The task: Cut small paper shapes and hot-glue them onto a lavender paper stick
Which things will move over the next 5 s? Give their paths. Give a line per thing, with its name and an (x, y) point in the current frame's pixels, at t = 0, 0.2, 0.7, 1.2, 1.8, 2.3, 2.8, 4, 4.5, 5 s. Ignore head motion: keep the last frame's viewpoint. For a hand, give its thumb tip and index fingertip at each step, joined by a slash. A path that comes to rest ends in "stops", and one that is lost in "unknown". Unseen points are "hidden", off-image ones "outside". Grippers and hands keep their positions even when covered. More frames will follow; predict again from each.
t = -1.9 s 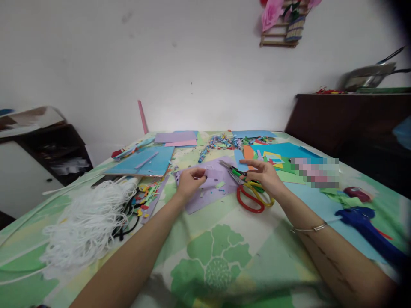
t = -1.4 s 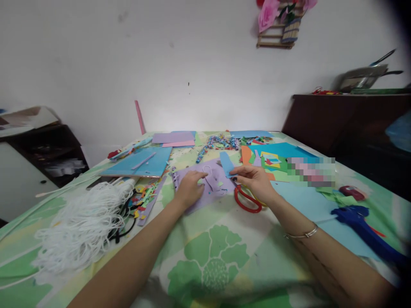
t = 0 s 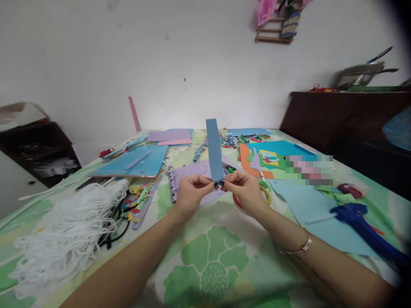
scissors with red and yellow handles: (239, 195) (239, 195) (239, 195) (239, 195) (242, 187) (238, 175) (238, 186) (235, 188) stops
light blue paper strip: (215, 151) (214, 152) (215, 154) (216, 163) (207, 148) (194, 143) (199, 139) (217, 150) stops
left hand: (219, 184)/(213, 186) (219, 184)/(204, 186) (221, 186)/(203, 178) (220, 188)/(210, 179) (204, 171)/(200, 170) (202, 170)/(198, 172) (199, 168)/(197, 169) (209, 174)/(208, 174) stops
right hand: (220, 183)/(226, 184) (221, 183)/(234, 183) (219, 185)/(228, 181) (221, 186)/(223, 170) (243, 196)/(247, 185) (232, 183)/(232, 168) (230, 194)/(231, 187) (226, 196)/(226, 193) (226, 197)/(225, 193) (227, 199)/(229, 196)

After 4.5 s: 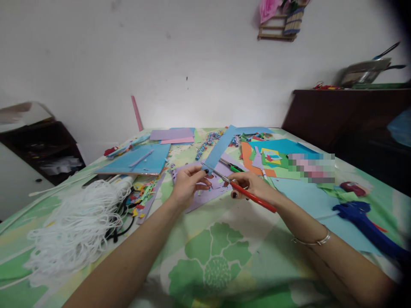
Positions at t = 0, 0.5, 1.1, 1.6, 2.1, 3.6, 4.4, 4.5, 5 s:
light blue paper strip: (220, 147) (221, 147) (220, 148) (220, 148) (220, 148) (220, 149) (218, 163) (215, 186) (215, 186)

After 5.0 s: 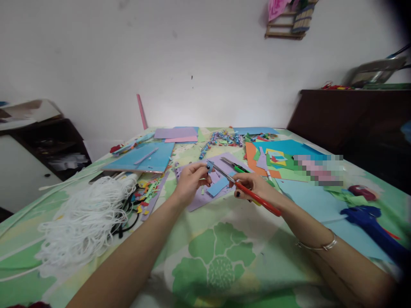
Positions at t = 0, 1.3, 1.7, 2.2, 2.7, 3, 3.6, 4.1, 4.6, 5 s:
small blue paper cutout: (209, 165) (212, 168) (212, 169) (213, 171) (214, 172) (215, 174) (214, 171) stops
left hand: (212, 169)/(213, 171) (216, 169)/(215, 174) (217, 171)/(219, 173) (219, 172)/(214, 178) (218, 173)/(206, 175) (220, 176)/(209, 175) (218, 172)/(210, 167) (216, 173)/(214, 171) stops
right hand: (232, 197)/(234, 192) (231, 195)/(232, 192) (231, 189)/(232, 181) (232, 192)/(231, 182) (229, 196)/(229, 185) (228, 199)/(229, 182) (229, 195)/(230, 181) (228, 195)/(230, 179) (226, 195)/(230, 181) (227, 196)/(231, 182)

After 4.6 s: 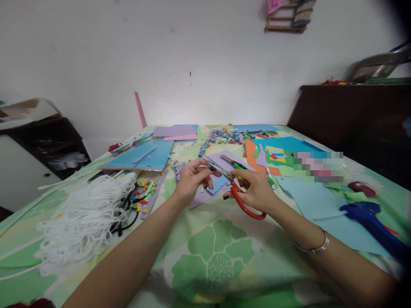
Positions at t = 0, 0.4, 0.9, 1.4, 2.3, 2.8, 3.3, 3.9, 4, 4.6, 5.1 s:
small blue paper cutout: (213, 169) (211, 167) (209, 166) (202, 156) (213, 169) stops
left hand: (214, 170)/(211, 168) (212, 169)/(212, 170) (211, 169)/(211, 169) (208, 161)/(210, 164) (216, 170)/(212, 169) (213, 170)/(210, 166) (211, 165)/(205, 162) (211, 165)/(208, 163) (211, 166)/(208, 163) (211, 166)/(207, 163) (214, 169)/(207, 163)
right hand: (225, 192)/(229, 178) (226, 194)/(230, 180) (228, 194)/(231, 179) (231, 185)/(235, 174) (226, 191)/(230, 177) stops

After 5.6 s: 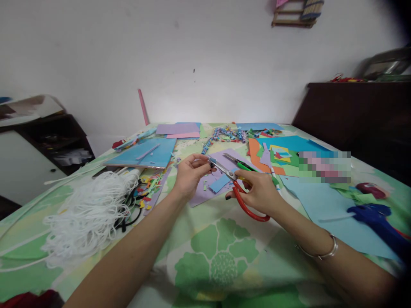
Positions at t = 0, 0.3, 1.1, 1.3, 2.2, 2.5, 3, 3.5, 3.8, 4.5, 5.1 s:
scissors with red and yellow handles: (236, 185) (237, 185) (238, 187) (238, 186) (230, 192) (228, 194) (228, 194) (230, 192) (232, 190) stops
left hand: (214, 165)/(206, 160) (213, 165)/(205, 159) (210, 170)/(197, 158) (210, 169)/(197, 157) (209, 171)/(194, 162) (208, 173)/(193, 162) (209, 173)/(194, 163) (211, 169)/(194, 162) (212, 166)/(194, 160) (207, 163)/(192, 159) (205, 161)/(189, 158)
right hand: (228, 191)/(234, 181) (227, 191)/(234, 182) (228, 195)/(234, 183) (229, 195)/(234, 184) (219, 202)/(227, 197) (216, 204)/(227, 200) (217, 204)/(226, 198) (218, 201)/(230, 198) (220, 199)/(229, 196) (221, 198)/(226, 191) (222, 198)/(226, 190)

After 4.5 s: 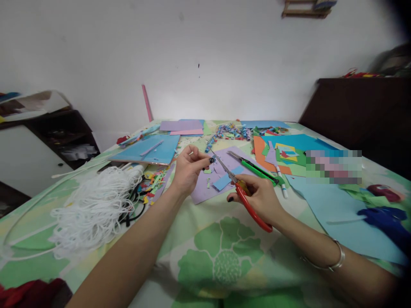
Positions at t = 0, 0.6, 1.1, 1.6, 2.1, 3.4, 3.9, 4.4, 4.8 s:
scissors with red and yellow handles: (239, 187) (239, 187) (259, 172) (264, 178) (275, 172) stops
small blue paper cutout: (213, 158) (210, 157) (213, 157) (231, 175) (236, 180) stops
left hand: (212, 161)/(197, 156) (210, 158)/(194, 154) (216, 159)/(205, 155) (234, 176)/(224, 170) (237, 182)/(228, 175) (239, 183)/(228, 176) (239, 183)/(228, 177) (241, 182)/(230, 176) (238, 179)/(232, 175)
right hand: (226, 196)/(231, 189) (227, 196)/(231, 188) (254, 173)/(257, 167) (253, 170)/(250, 168) (238, 177)/(239, 184) (238, 175)/(241, 188) (237, 177)/(240, 188) (240, 178)/(241, 185) (245, 176)/(242, 183)

